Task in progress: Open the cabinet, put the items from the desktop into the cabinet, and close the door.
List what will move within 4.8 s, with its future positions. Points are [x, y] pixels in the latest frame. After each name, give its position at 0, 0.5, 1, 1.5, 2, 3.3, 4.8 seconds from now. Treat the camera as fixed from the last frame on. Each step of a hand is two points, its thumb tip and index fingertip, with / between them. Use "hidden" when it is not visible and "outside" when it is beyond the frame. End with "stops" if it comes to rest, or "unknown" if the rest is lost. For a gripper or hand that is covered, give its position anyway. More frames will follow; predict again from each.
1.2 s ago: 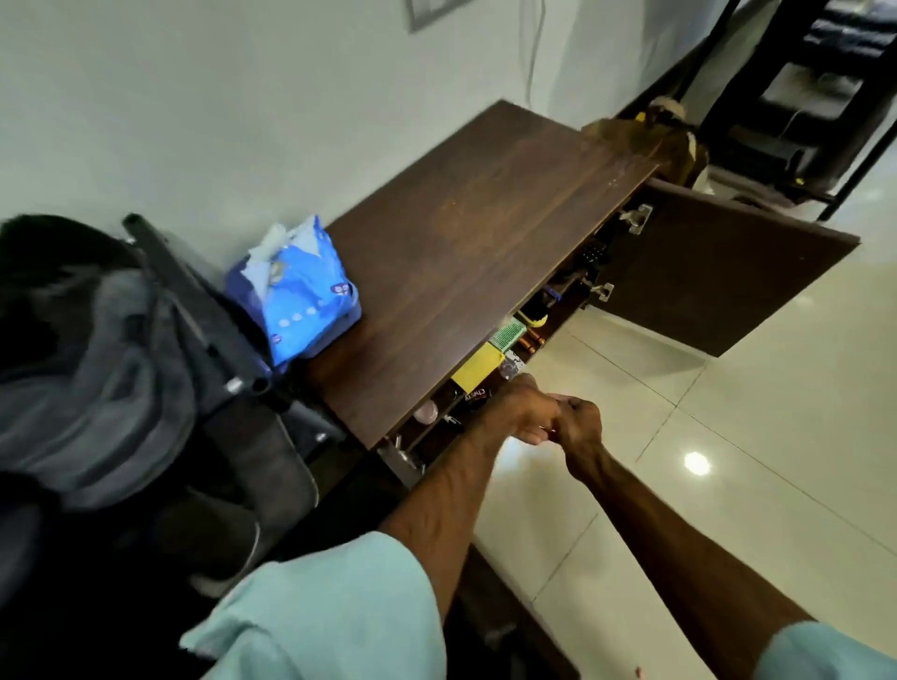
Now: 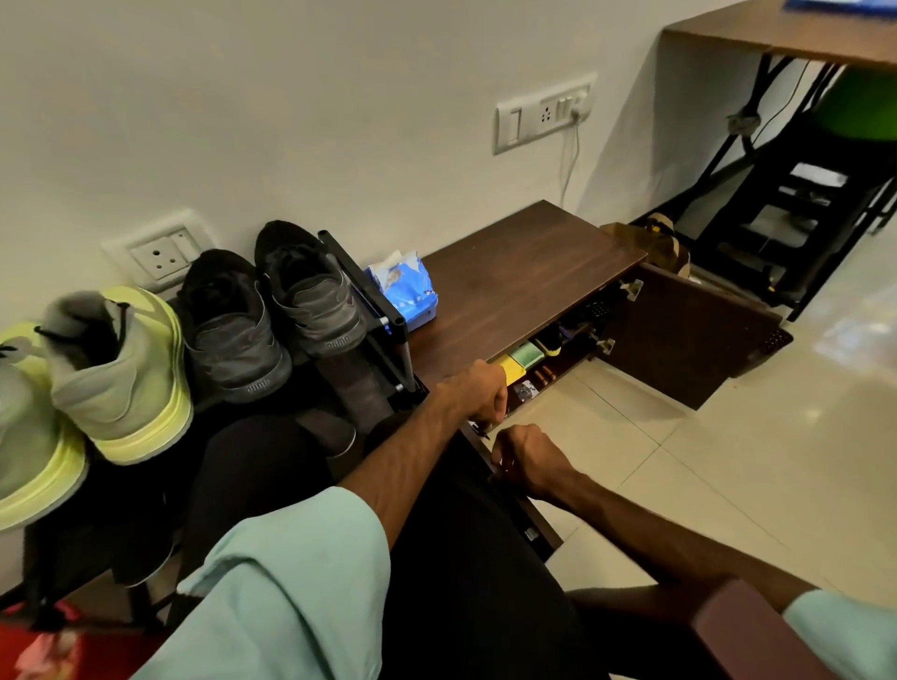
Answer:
dark brown cabinet door: [510, 499] [525, 479] [522, 471] [524, 450] [519, 411] [478, 393] [480, 395]
dark brown cabinet door: [680, 334] [680, 334] [680, 334] [680, 334] [680, 334] [681, 326] [597, 307]
left hand: [490, 419]/[498, 421] [501, 440]/[503, 426] [513, 426]/[515, 406] [516, 410]/[519, 395] [519, 379]/[512, 350] [553, 361]/[550, 325] [540, 353]/[531, 322]
right hand: [500, 476]/[501, 463] [523, 448]/[526, 432] [529, 427]/[527, 420] [538, 438]/[536, 443] [535, 393]/[529, 391] [674, 310]/[701, 266] [575, 326]/[565, 326]

